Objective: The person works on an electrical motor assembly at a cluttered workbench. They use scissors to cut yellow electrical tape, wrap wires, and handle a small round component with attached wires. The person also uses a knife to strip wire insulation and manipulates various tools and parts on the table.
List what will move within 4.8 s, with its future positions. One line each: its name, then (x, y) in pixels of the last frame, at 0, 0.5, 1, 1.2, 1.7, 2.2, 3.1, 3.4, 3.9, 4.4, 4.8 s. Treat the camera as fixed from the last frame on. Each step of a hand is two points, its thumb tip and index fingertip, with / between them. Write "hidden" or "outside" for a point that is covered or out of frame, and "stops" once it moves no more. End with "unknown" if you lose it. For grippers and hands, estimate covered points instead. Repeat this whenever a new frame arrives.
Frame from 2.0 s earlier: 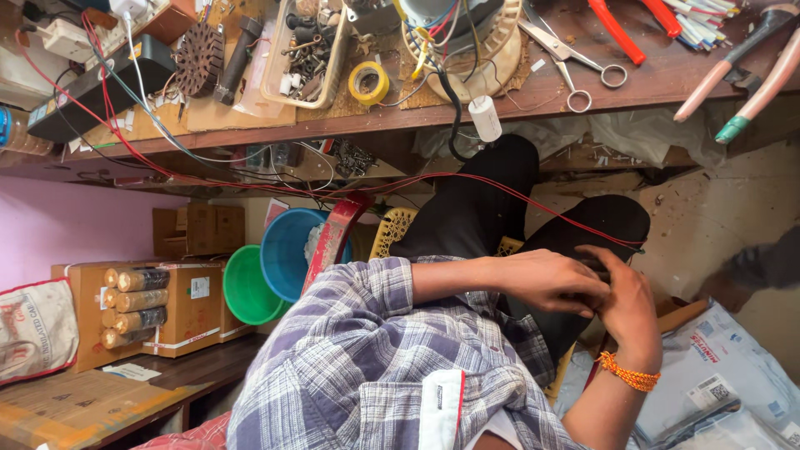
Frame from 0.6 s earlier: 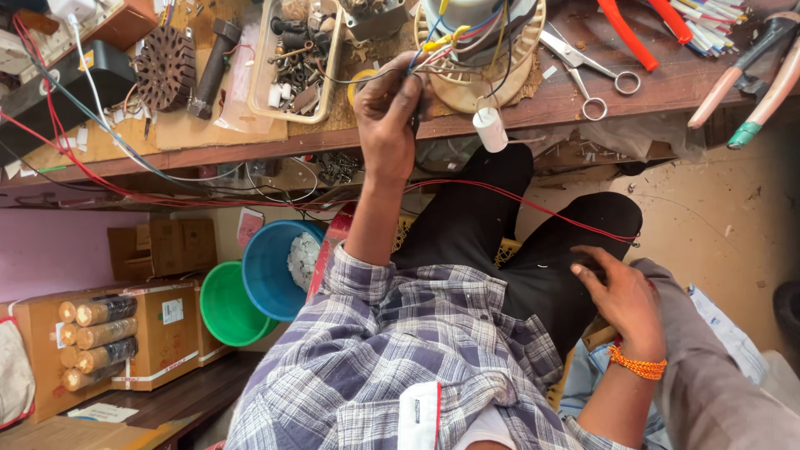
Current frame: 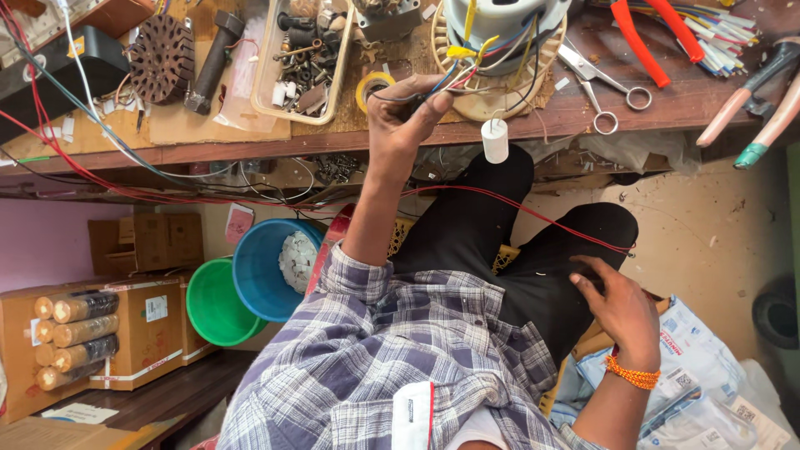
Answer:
multicoloured wire bundle with black sleeve: (431, 91) (428, 111) (450, 100) (434, 91) (440, 102) (425, 89) (461, 128) (426, 120) (411, 104) (437, 124) (412, 123)
left hand: (443, 96)/(448, 84) (422, 132)/(440, 97) (475, 108)/(484, 85) (455, 92)/(459, 80) (464, 118)/(460, 105) (447, 89)/(434, 78) (476, 139)/(495, 114) (435, 135)/(447, 112) (410, 103)/(419, 79) (445, 139)/(446, 98) (376, 138)/(413, 100)

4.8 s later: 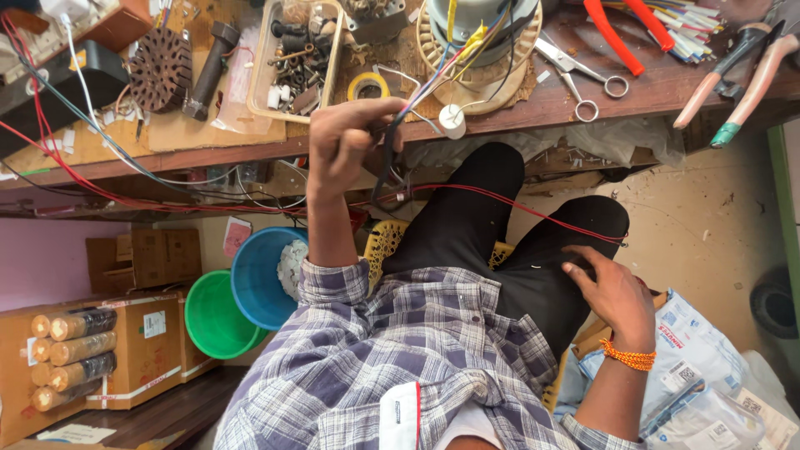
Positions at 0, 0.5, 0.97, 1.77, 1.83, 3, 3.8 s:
multicoloured wire bundle with black sleeve: (400, 116) (475, 109) stops
left hand: (367, 134)/(402, 98) (424, 101)/(436, 53) (396, 107)/(382, 91) (296, 114)/(291, 70) (308, 136)/(314, 115) (430, 195)/(431, 196) (443, 222)/(440, 213)
right hand: (564, 266)/(570, 249) (564, 263)/(568, 246) (563, 263)/(569, 248) (568, 265)/(572, 249) (567, 264)/(571, 250) outside outside

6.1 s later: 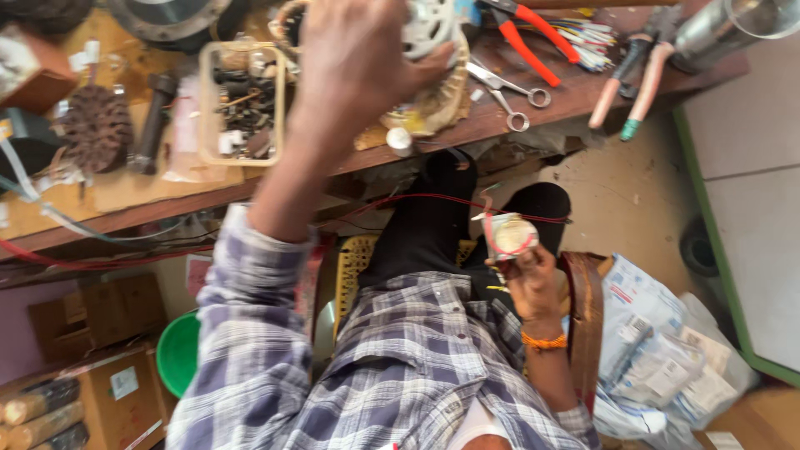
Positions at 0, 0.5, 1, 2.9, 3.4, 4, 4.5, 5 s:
small round motor with red wires: (510, 238) (523, 240) (577, 195) hidden (685, 105) outside (587, 28) (509, 209)
short yellow wire sleeve: hidden hidden hidden hidden (579, 177) (562, 74) (551, 120) hidden
thin yellow wire piece: (499, 289) (496, 289) (528, 272) hidden (564, 217) (582, 120) hidden hidden
left hand: (453, 53)/(403, 4) (427, 76)/outside unknown
right hand: (529, 248)/(509, 228) (538, 255)/(522, 233) (612, 205)/(563, 187) (731, 152)/(743, 131) (727, 138)/(683, 101) outside (648, 23)/(600, 9) (541, 193)/(503, 194)

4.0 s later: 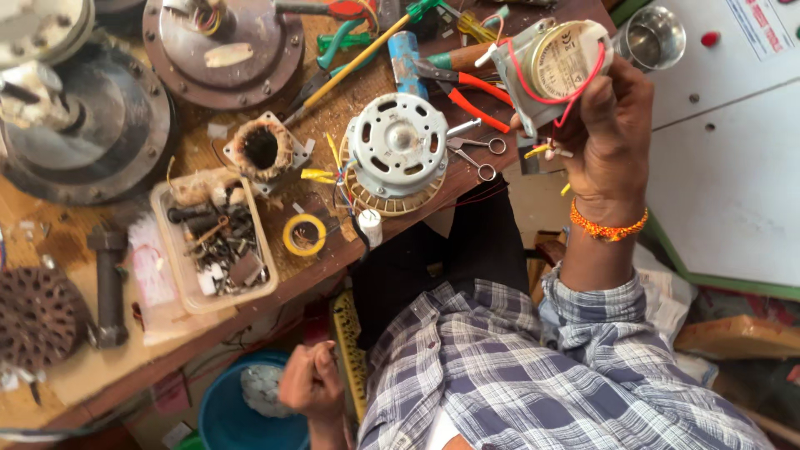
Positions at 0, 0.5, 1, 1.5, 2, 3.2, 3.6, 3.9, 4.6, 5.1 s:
small round motor with red wires: (559, 69) (549, 114) (501, 253) (424, 304) (421, 326) (421, 325) (413, 321) (454, 323) (453, 332) (444, 333)
short yellow wire sleeve: (536, 151) (537, 191) hidden hidden hidden hidden (485, 328) (469, 306) (451, 302) (434, 307)
thin yellow wire piece: (566, 189) hidden hidden hidden hidden hidden hidden (504, 309) hidden hidden
left hand: (320, 340)/(326, 341) (453, 164)/(473, 96) (455, 346)/(459, 333) (389, 295)/(402, 280) (363, 318)/(378, 310) (487, 321)/(484, 292) (485, 316)/(481, 298) (465, 301)/(461, 295) (440, 300)/(443, 293) (419, 299)/(423, 294)
right hand: (608, 92)/(556, 74) (612, 118)/(548, 89) (527, 235)/(488, 239) (423, 283)/(406, 286) (426, 303)/(416, 297) (496, 311)/(491, 304) (487, 302)/(488, 277) (484, 322)/(471, 300) (463, 316)/(462, 311) (447, 317)/(447, 331)

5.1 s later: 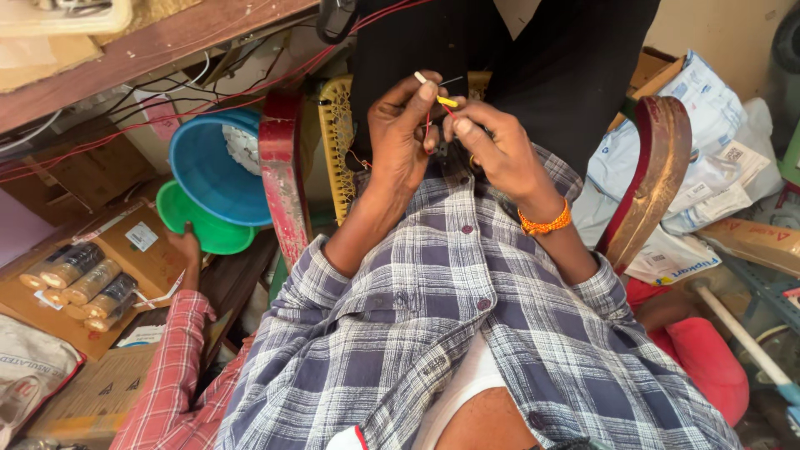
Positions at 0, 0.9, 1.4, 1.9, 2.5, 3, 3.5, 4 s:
small round motor with red wires: (448, 140) (421, 123) (422, 119) (422, 121) (425, 124) (421, 123) (421, 121) (414, 115)
short yellow wire sleeve: (448, 101) (367, 85) (380, 82) (405, 75) (428, 84) (413, 80) (418, 91) (417, 64)
left hand: (430, 84)/(439, 78) (348, 79)/(358, 47) (367, 80)/(373, 46) (393, 78)/(391, 48) (416, 93)/(412, 72) (390, 72)/(398, 60) (403, 76)/(413, 62) (390, 74)/(407, 58)
right hand: (459, 121)/(453, 138) outside/(767, 48) unknown

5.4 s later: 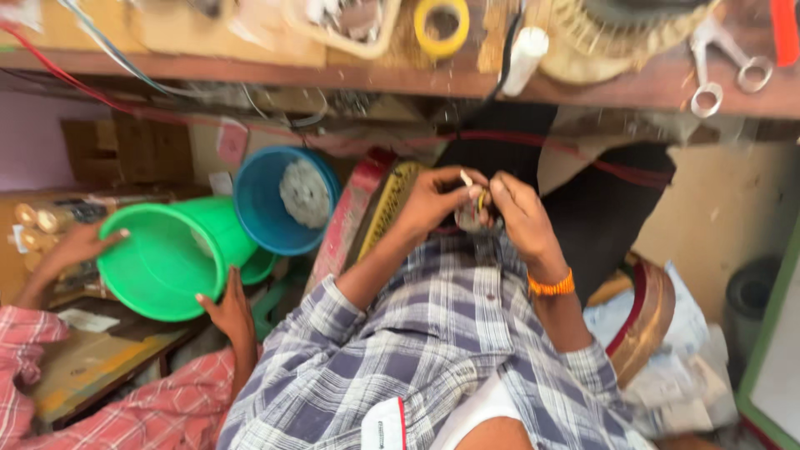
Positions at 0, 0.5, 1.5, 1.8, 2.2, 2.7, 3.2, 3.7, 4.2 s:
short yellow wire sleeve: (481, 200) (474, 186) (545, 150) hidden hidden hidden hidden hidden hidden
left hand: (480, 188)/(487, 181) (473, 173)/(477, 172) (446, 163)/(462, 159) (467, 177)/(477, 169) (471, 173)/(469, 163) (474, 178)/(480, 166) (480, 188)/(485, 182) (466, 180)/(460, 148) (470, 185)/(456, 142)
right hand: (494, 180)/(487, 202) (496, 168)/(483, 179) (555, 165)/(562, 142) (501, 181)/(501, 166) (476, 179)/(474, 165) (486, 167)/(496, 169) (501, 170)/(500, 188) (480, 186)/(484, 173) (487, 175)/(484, 181)

